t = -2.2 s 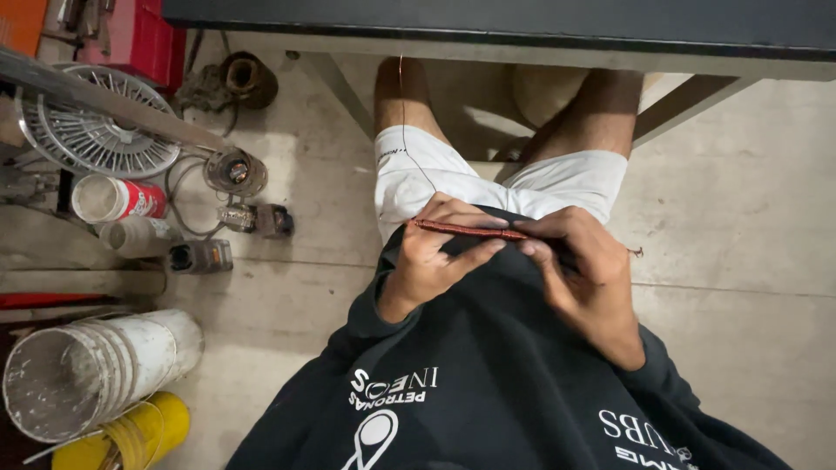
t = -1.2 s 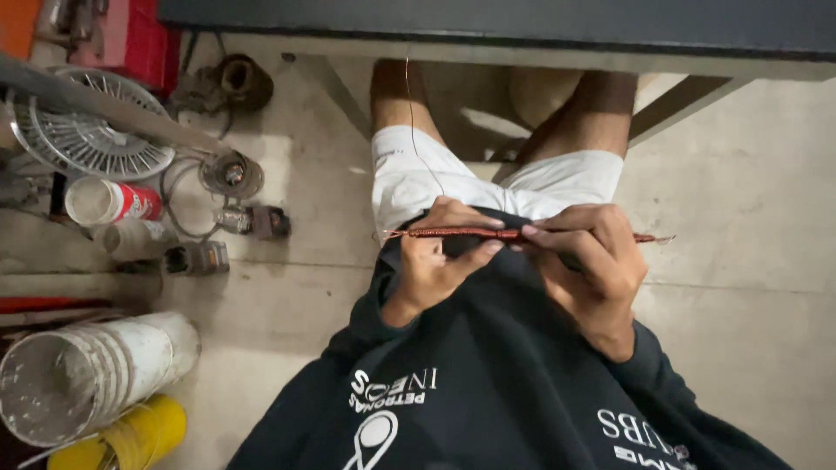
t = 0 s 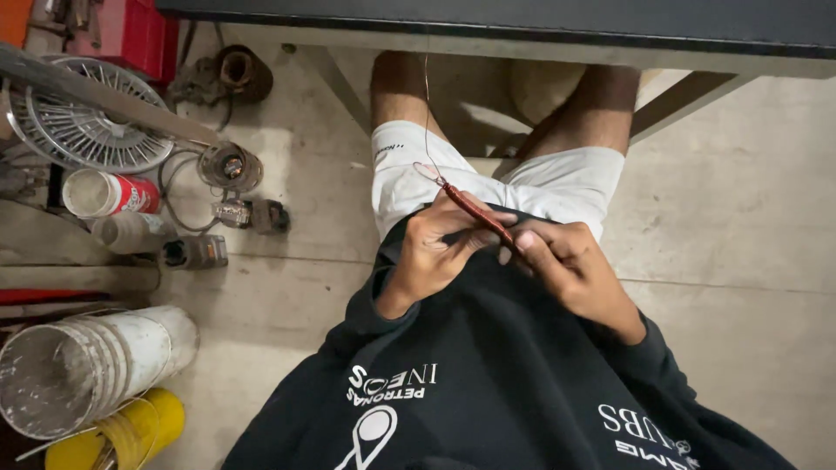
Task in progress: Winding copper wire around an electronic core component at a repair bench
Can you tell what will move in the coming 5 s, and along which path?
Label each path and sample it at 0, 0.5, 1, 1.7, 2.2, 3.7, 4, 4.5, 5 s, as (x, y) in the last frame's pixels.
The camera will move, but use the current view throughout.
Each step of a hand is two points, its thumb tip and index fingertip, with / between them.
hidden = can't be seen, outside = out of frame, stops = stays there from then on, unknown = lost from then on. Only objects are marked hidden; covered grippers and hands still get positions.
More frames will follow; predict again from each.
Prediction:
copper wire-wound rod: (507, 239) (510, 223) (500, 237) (510, 236) (503, 235) (501, 222) (503, 215) (499, 203) (495, 200)
left hand: (499, 233)/(506, 219) (489, 208)/(489, 200) (497, 235)/(490, 217) (500, 229)/(499, 215) (495, 225)/(503, 215) (490, 211)/(495, 199) (489, 206)/(485, 192) (485, 197)/(487, 183) (482, 190)/(486, 178)
right hand: (523, 236)/(512, 265) (503, 232)/(515, 221) (507, 242)/(491, 251) (496, 248)/(508, 222) (516, 231)/(499, 231) (518, 214)/(498, 219) (494, 223)/(499, 200) (503, 205)/(501, 199) (498, 206)/(494, 193)

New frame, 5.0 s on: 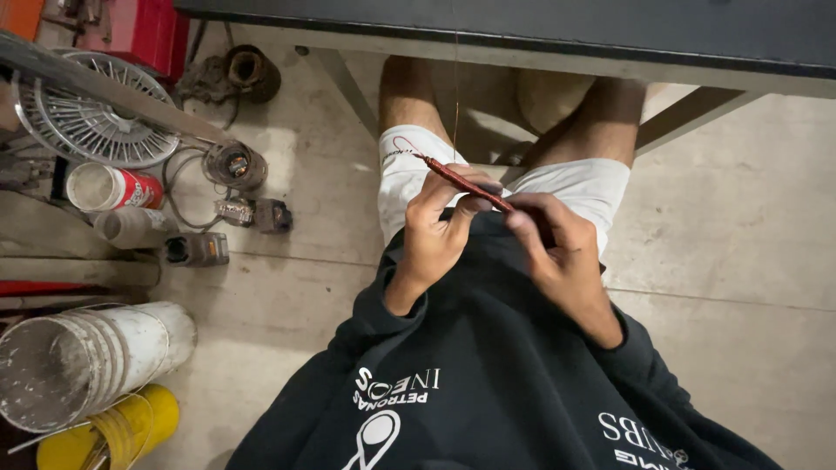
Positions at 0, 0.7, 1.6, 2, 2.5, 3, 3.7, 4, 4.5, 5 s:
copper wire-wound rod: (506, 206) (504, 208) (497, 178) (504, 177) (500, 176) (504, 161) (495, 151) (498, 145) (491, 138) (498, 114)
left hand: (493, 196)/(497, 184) (490, 200)/(497, 186) (481, 179)/(477, 166) (457, 158)/(474, 162) (461, 147)/(481, 157) (469, 142)/(480, 140) (470, 140)/(485, 132) (469, 133)/(475, 129) (467, 123)/(472, 118) (486, 118)/(477, 100)
right hand: (508, 213)/(504, 200) (509, 211)/(501, 203) (507, 176)/(497, 178) (488, 199)/(510, 148) (498, 190)/(490, 175) (491, 181)/(508, 146) (506, 142)/(497, 169) (482, 156)/(493, 132) (502, 131)/(485, 142) (490, 126)/(493, 97)

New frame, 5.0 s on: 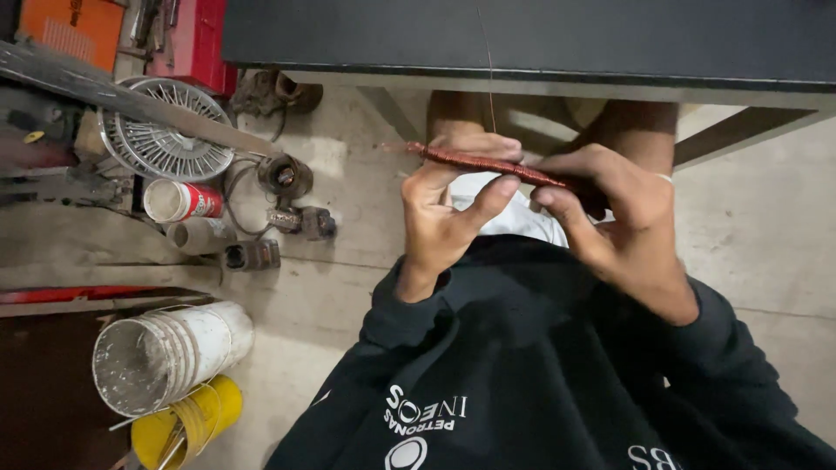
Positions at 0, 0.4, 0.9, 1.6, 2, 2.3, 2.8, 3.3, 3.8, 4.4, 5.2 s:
copper wire-wound rod: (536, 176) (548, 160) (534, 150) (543, 137) (545, 137) (543, 134) (529, 129) (537, 110) (537, 107) (541, 120) (534, 107)
left hand: (522, 183)/(513, 162) (523, 167)/(519, 150) (527, 145)/(524, 128) (533, 127)/(525, 120) (537, 115)/(532, 112) (534, 123)/(512, 114) (516, 103)/(520, 99) (518, 88)/(515, 84) (511, 84)/(520, 85) (520, 101)/(521, 98) (507, 82)/(519, 84)
right hand: (527, 188)/(530, 156) (553, 169)/(550, 151) (554, 152)/(528, 166) (552, 147)/(537, 145) (558, 145)/(538, 144) (540, 150)/(540, 131) (543, 138)/(522, 143) (531, 129)/(529, 112) (547, 120)/(535, 110) (551, 122)/(528, 124) (538, 113)/(526, 113)

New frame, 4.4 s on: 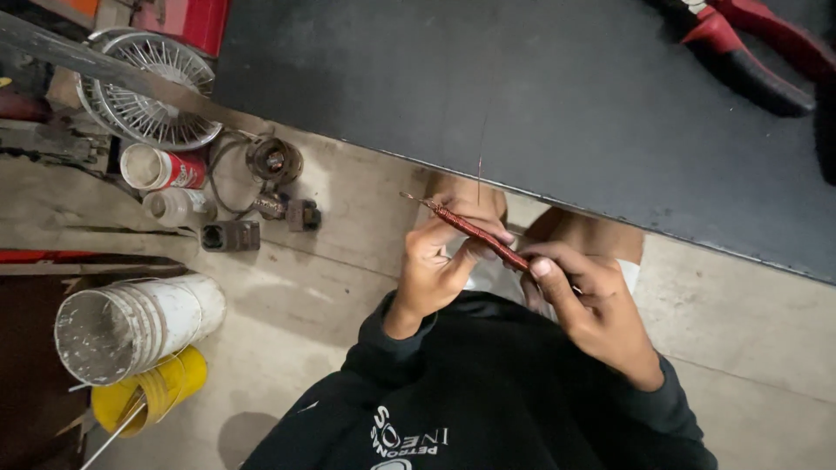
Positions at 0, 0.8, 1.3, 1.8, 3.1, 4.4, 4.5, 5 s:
copper wire-wound rod: (522, 264) (519, 249) (532, 244) (556, 239) (559, 192) (552, 156) (552, 152) (555, 136)
left hand: (505, 245)/(508, 238) (496, 226)/(508, 227) (504, 232)/(511, 226) (518, 198)/(529, 218) (517, 189)/(525, 162) (502, 158)/(525, 134) (503, 144)/(529, 130) (512, 131)/(525, 114)
right hand: (532, 266)/(511, 258) (522, 250)/(511, 243) (519, 255)/(537, 230) (580, 253)/(554, 230) (545, 218)/(566, 173) (553, 168)/(548, 146) (569, 156)/(549, 146) (557, 144)/(566, 127)

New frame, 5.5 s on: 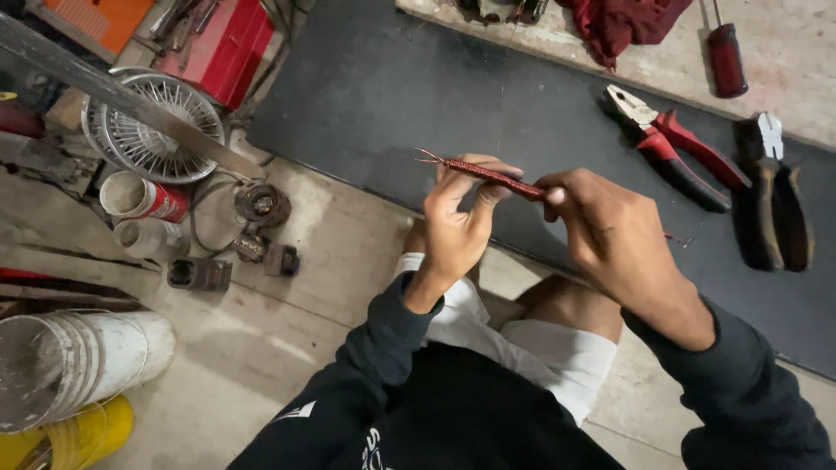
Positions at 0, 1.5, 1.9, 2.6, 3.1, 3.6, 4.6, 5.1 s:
copper wire-wound rod: (543, 195) (559, 175) (570, 173) (553, 179) (551, 179) (554, 164) stops
left hand: (507, 181)/(517, 175) (529, 188)/(526, 173) (532, 181)/(533, 167) (530, 186)/(531, 170) (535, 176)/(534, 165) (530, 161)/(527, 153) (528, 155)/(529, 143) (531, 163)/(528, 147)
right hand: (556, 195)/(543, 191) (564, 174)/(559, 174) (578, 167)/(571, 173) (556, 183)/(550, 171) (560, 183)/(554, 207) (548, 171)/(554, 156) (559, 165)/(545, 162) (546, 168)/(551, 152)

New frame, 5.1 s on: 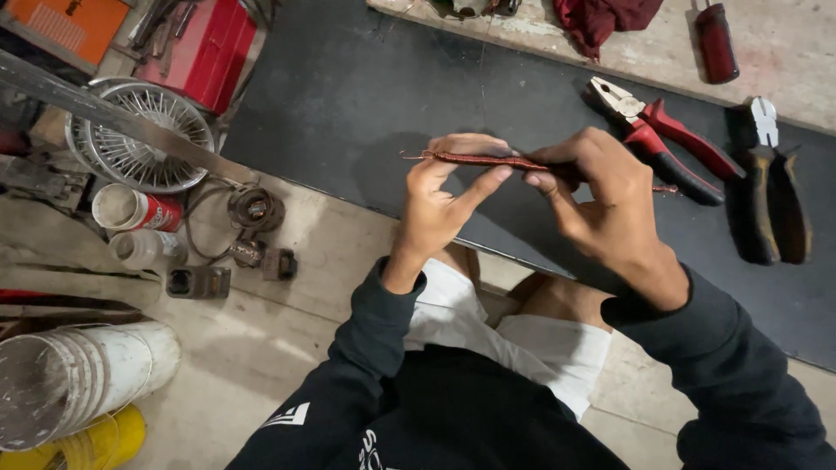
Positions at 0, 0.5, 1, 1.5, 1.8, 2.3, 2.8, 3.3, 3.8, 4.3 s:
copper wire-wound rod: (536, 166) (556, 165) (533, 170) (531, 169) (530, 170) (533, 167) (536, 171) (536, 164) (527, 167) (529, 160)
left hand: (508, 171)/(504, 154) (522, 177)/(518, 161) (513, 173)/(508, 158) (516, 170)/(518, 156) (514, 170)/(510, 158) (512, 167)/(503, 153) (514, 172)/(506, 160) (508, 161)/(504, 143) (502, 161)/(503, 151) (496, 149)/(494, 142)
right hand: (526, 174)/(529, 157) (540, 153)/(551, 170) (525, 174)/(526, 164) (531, 170)/(529, 174) (523, 171)/(521, 166) (524, 170)/(531, 156) (521, 170)/(529, 164) (524, 166)/(532, 155) (525, 171)/(518, 162) (518, 167)/(527, 145)

